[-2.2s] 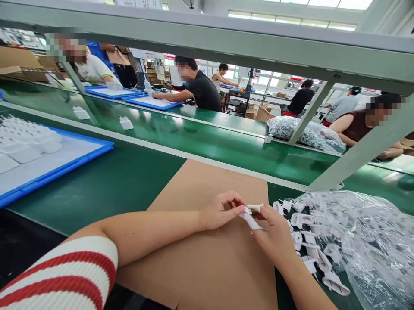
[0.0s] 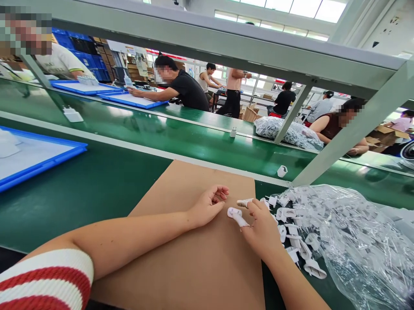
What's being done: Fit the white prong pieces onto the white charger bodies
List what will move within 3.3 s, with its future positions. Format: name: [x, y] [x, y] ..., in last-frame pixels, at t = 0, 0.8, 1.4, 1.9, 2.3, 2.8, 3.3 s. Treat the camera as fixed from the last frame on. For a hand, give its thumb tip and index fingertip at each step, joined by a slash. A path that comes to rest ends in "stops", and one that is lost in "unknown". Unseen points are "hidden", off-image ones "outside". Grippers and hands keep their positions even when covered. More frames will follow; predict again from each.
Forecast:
white prong piece: [232, 212] [233, 215] [238, 213] [257, 197] [238, 209] [226, 212] [224, 213]
white charger body: [282, 171] [282, 171] [270, 168] [252, 182] [229, 217] [220, 213] [218, 214]
left hand: [223, 205]/[228, 192] [224, 199]/[223, 189] [270, 171]/[259, 165] [245, 182]/[242, 177] [231, 228]/[229, 212] [229, 223]/[227, 220] [228, 224]/[227, 221]
right hand: [241, 214]/[240, 213] [242, 227]/[233, 224] [242, 221]/[235, 214] [260, 201]/[257, 191] [238, 207]/[241, 204] [229, 216]/[227, 216] [234, 219]/[228, 218]

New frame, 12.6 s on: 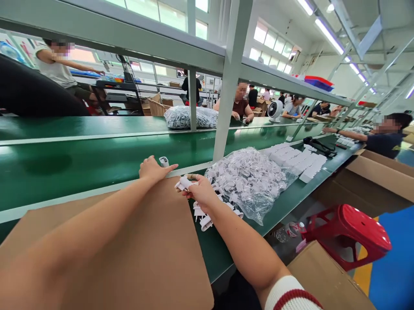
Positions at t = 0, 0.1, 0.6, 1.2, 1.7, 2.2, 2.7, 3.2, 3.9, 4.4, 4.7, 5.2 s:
white charger body: [164, 162] [161, 160] [139, 206] [64, 261] [37, 270] [21, 277] [75, 267] [111, 173] outside stops
white prong piece: [180, 184] [176, 185] [156, 195] [15, 269] outside [8, 275] [91, 251] [107, 168] hidden hidden hidden hidden
left hand: [174, 164]/[156, 159] [172, 162]/[160, 161] [157, 209]/[158, 200] [148, 240]/[148, 236] [147, 240]/[143, 240] [146, 240]/[145, 239] [150, 239]/[150, 234] [126, 175]/[119, 172] [147, 212]/[155, 202] [148, 224]/[159, 219] [157, 227]/[160, 216] [151, 226]/[159, 218]
right hand: [181, 187]/[182, 177] [181, 188]/[180, 179] [171, 196]/[165, 187] [148, 231]/[142, 237] [149, 231]/[137, 238] [154, 229]/[138, 235] [151, 233]/[140, 232] [154, 224]/[149, 198] [156, 234]/[144, 226] [162, 229]/[163, 236] [158, 233]/[162, 233] [161, 233]/[164, 232]

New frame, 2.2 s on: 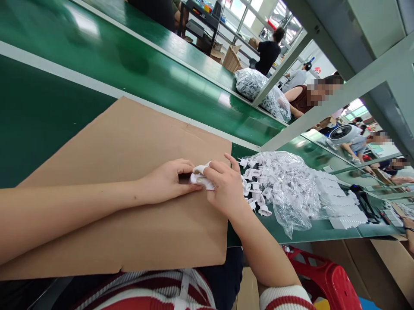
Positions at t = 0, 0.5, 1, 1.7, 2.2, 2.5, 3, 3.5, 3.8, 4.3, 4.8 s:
white charger body: [195, 179] [221, 195] [198, 109] hidden hidden hidden hidden hidden hidden hidden hidden
white prong piece: [199, 175] [221, 186] [199, 102] hidden hidden hidden hidden hidden hidden hidden hidden
left hand: [203, 186]/[196, 182] [206, 187]/[201, 180] [197, 116]/[192, 109] [213, 163]/[217, 158] [210, 174]/[217, 175] [211, 180]/[217, 172] [206, 176]/[215, 174] [201, 178]/[206, 176] [201, 179]/[206, 176] [200, 180]/[197, 181] [198, 181]/[194, 180]
right hand: [210, 180]/[197, 176] [205, 181]/[199, 175] [207, 175]/[213, 150] [203, 183]/[198, 171] [207, 182]/[207, 188] [204, 183]/[205, 185] [205, 184]/[205, 184] [210, 189]/[205, 188] [209, 188]/[205, 188] [208, 190]/[209, 193] [206, 192]/[206, 193]

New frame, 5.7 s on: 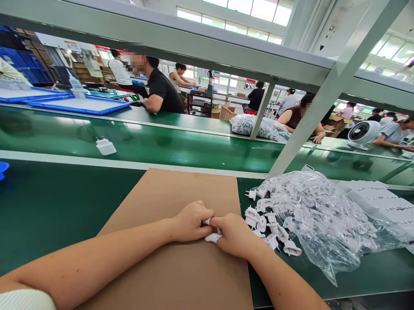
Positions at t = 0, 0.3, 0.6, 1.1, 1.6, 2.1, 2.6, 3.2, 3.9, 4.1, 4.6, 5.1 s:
white prong piece: hidden hidden hidden hidden hidden hidden hidden hidden hidden hidden [248, 197] [235, 200]
left hand: [209, 226]/[201, 224] [208, 226]/[201, 224] [209, 226]/[202, 225] [209, 226]/[202, 225] [209, 226]/[202, 225] [209, 226]/[202, 225] [209, 226]/[202, 225] [209, 227]/[202, 226] [212, 217]/[204, 219] [214, 210]/[205, 215] [214, 211]/[205, 217] [211, 201]/[203, 207]
right hand: [212, 237]/[211, 236] [212, 237]/[210, 236] [213, 237]/[211, 236] [212, 237]/[212, 237] [212, 238]/[213, 237] [211, 238]/[212, 236] [211, 238]/[211, 236] [211, 238]/[211, 236] [217, 225]/[218, 228] [231, 205]/[230, 197] [251, 203]/[246, 194] [236, 202]/[232, 190]

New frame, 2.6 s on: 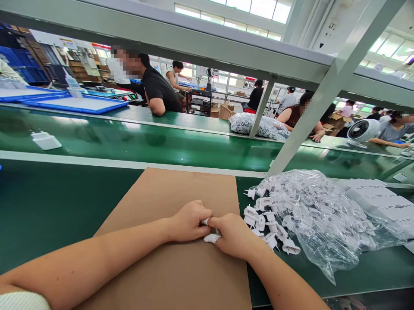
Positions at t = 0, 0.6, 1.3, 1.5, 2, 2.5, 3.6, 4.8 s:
white charger body: [314, 168] [314, 168] [314, 168] [314, 168] [314, 168] [314, 168] [314, 168] [198, 222]
white prong piece: hidden hidden hidden hidden [247, 196] [234, 199] [218, 211] [214, 210]
left hand: [207, 226]/[200, 225] [208, 226]/[201, 225] [211, 216]/[202, 219] [213, 210]/[203, 215] [212, 211]/[203, 216] [210, 200]/[201, 207] [223, 163]/[217, 158] [208, 231]/[210, 219]
right hand: [210, 238]/[210, 236] [210, 237]/[209, 236] [215, 224]/[217, 227] [230, 204]/[229, 196] [250, 202]/[245, 193] [235, 201]/[231, 189] [225, 223]/[216, 211] [211, 211]/[214, 205]

